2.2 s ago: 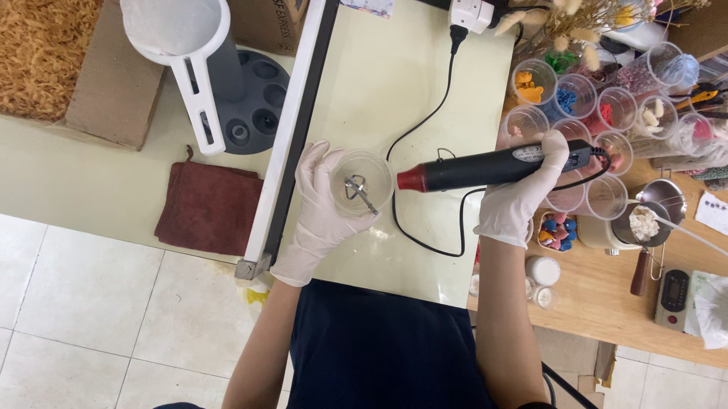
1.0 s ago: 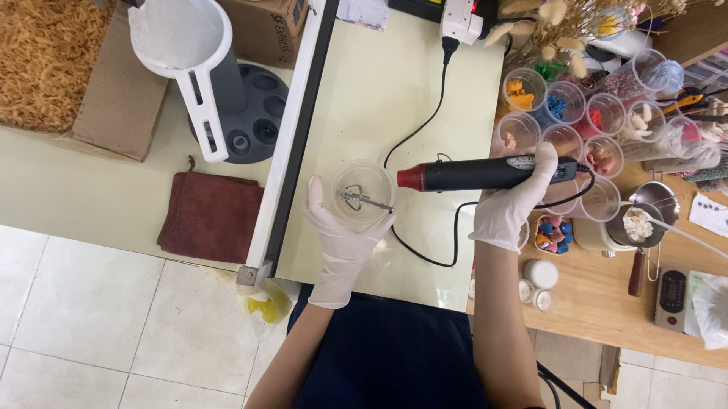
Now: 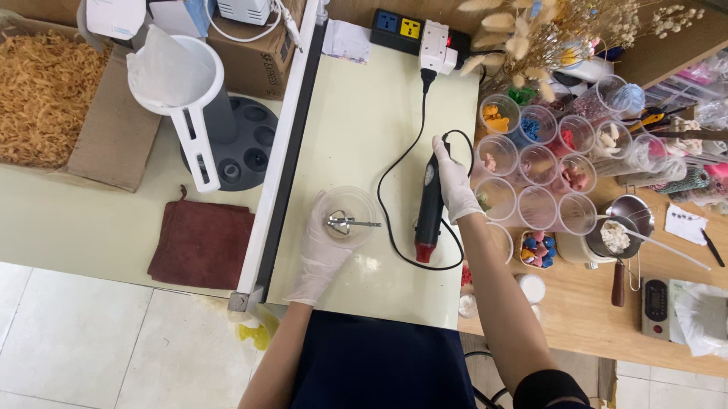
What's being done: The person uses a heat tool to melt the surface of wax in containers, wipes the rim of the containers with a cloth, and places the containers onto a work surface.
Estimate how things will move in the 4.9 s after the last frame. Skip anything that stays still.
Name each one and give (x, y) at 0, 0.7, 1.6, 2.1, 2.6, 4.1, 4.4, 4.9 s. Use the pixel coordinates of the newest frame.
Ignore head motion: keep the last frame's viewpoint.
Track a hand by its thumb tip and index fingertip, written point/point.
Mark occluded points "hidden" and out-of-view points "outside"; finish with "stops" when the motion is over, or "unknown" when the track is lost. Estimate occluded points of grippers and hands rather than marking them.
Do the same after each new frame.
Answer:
clear plastic cup: (347, 216) (345, 219) (348, 215) (349, 215) (346, 213) (360, 213) (366, 217) (361, 207)
metal whisk beater: (349, 223) (346, 224) (348, 218) (350, 218) (343, 209) (352, 214) (358, 216) (354, 207)
small white tissue: hidden hidden hidden (367, 241) (367, 192) (372, 185) (385, 197) (391, 206)
left hand: (368, 233)/(325, 192) (366, 233)/(321, 190) (353, 227)/(335, 200) (363, 230)/(335, 199) (359, 229)/(336, 199) (384, 232)/(333, 181) (390, 235)/(343, 187) (385, 231)/(330, 192)
right hand: (438, 141)/(434, 163) (413, 176)/(418, 167) (333, 247)/(317, 233) (365, 251)/(367, 240) (368, 196)/(368, 189) (374, 181)/(366, 179) (393, 189)/(383, 185) (393, 197)/(386, 196)

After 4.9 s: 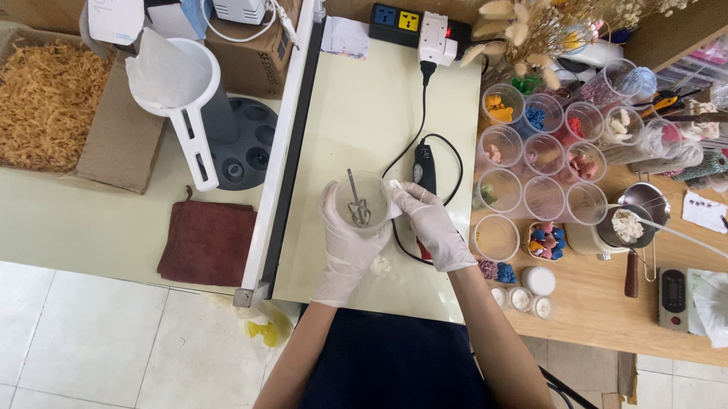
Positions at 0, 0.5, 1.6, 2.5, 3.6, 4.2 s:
clear plastic cup: (363, 201) (374, 215) (364, 188) (361, 182) (637, 230) (553, 251)
metal whisk beater: (356, 201) (367, 217) (367, 194) (367, 189) (641, 246) (539, 252)
small white tissue: (394, 199) (390, 186) (393, 187) (415, 214) (692, 255) (551, 251)
left hand: (388, 224)/(332, 187) (398, 230)/(368, 189) (392, 199)/(337, 161) (376, 203)/(328, 173) (368, 245)/(333, 200) (365, 253)/(338, 202)
right hand: (396, 191)/(389, 189) (395, 183)/(388, 179) (395, 186)/(389, 182) (426, 201)/(416, 201) (611, 266)/(706, 226) (523, 271)/(554, 236)

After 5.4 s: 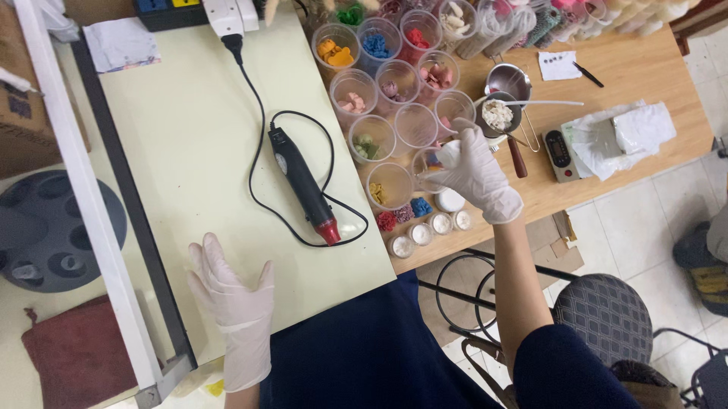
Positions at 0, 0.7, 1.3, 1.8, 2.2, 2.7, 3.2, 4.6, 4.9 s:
black heat gun with red nozzle: (304, 185) (304, 185) (304, 185) (304, 185) (304, 185) (315, 176) (313, 147) (197, 173) (201, 173)
metal whisk beater: (433, 168) (427, 182) stops
small glass jar of white wax: (400, 247) (400, 247) (395, 245) (388, 270) (241, 267) (228, 241) stops
small white tissue: (449, 153) (330, 179) hidden hidden hidden hidden hidden hidden hidden
left hand: (269, 268)/(208, 239) (262, 271)/(199, 255) (260, 271)/(204, 252) (324, 303)/(281, 251) (271, 264)/(235, 245) (255, 240)/(219, 227) (247, 244)/(197, 233) (246, 241)/(175, 234) (248, 245)/(172, 234)
right hand: (421, 180)/(453, 121) (309, 190)/(324, 181) (394, 262)/(396, 226) (382, 279)/(393, 251) (273, 216)/(289, 174) (284, 153)/(295, 142) (335, 84)/(315, 97) (157, 174)/(165, 139) (160, 173)/(169, 137)

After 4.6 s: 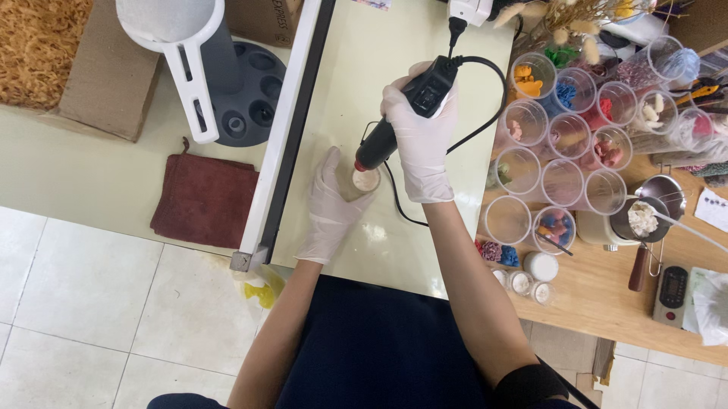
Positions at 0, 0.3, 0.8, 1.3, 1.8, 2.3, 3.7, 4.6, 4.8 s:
black heat gun with red nozzle: (405, 114) (407, 116) (414, 116) (418, 114) (416, 113) (411, 117) (414, 120) (425, 118) (408, 122)
left hand: (374, 190)/(336, 149) (373, 194)/(334, 148) (374, 196)/(332, 148) (377, 199)/(335, 147) (376, 199)/(336, 148) (381, 199)/(341, 156) (371, 197)/(352, 172) (370, 198)/(354, 167) (372, 199)/(353, 174)
right hand: (387, 96)/(414, 74) (388, 96)/(416, 75) (397, 97)/(428, 75) (398, 92)/(429, 72) (400, 90)/(429, 70) (391, 96)/(422, 75) (396, 98)/(427, 80) (404, 92)/(437, 74) (386, 101)/(417, 81)

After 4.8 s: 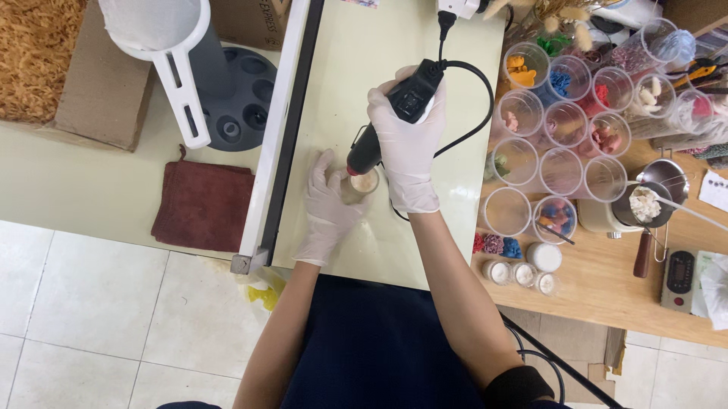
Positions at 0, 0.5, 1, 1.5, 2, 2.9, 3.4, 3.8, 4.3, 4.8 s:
black heat gun with red nozzle: (395, 118) (406, 113) (403, 115) (405, 117) (423, 113) (401, 120) (409, 118) (416, 118) (424, 118) (412, 120)
right hand: (372, 99)/(402, 77) (384, 88)/(415, 69) (382, 92)/(412, 72) (388, 96)/(420, 76) (410, 86)/(444, 72) (385, 100)/(413, 78) (390, 98)/(421, 77) (398, 95)/(431, 75) (409, 93)/(440, 74) (396, 101)/(426, 80)

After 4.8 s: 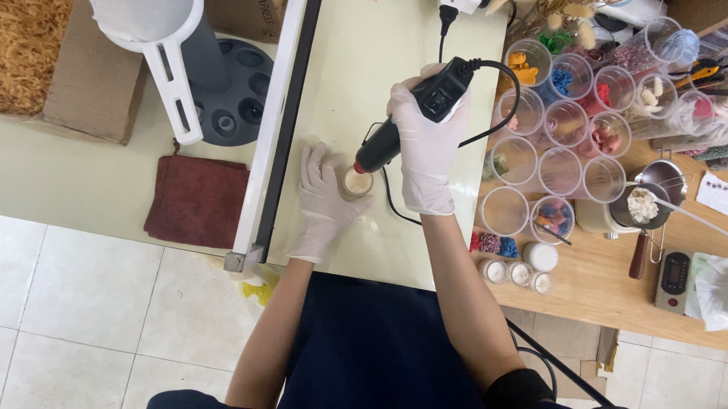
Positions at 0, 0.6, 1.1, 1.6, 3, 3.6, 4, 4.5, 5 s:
black heat gun with red nozzle: (412, 116) (413, 120) (412, 121) (413, 124) (441, 115) (435, 140) (437, 143) (429, 146) (429, 146)
left hand: (369, 197)/(339, 163) (360, 201)/(349, 169) (364, 199)/(347, 168) (366, 193)/(341, 168) (363, 194)/(343, 170) (361, 201)/(345, 171) (362, 201)/(346, 172) (368, 199)/(352, 170) (367, 202)/(352, 173)
right hand: (395, 95)/(426, 75) (395, 99)/(427, 76) (393, 100)/(426, 80) (396, 105)/(428, 84) (481, 77)/(475, 65) (416, 90)/(446, 94) (425, 88)/(434, 106) (388, 160)/(391, 140) (380, 166)/(370, 156)

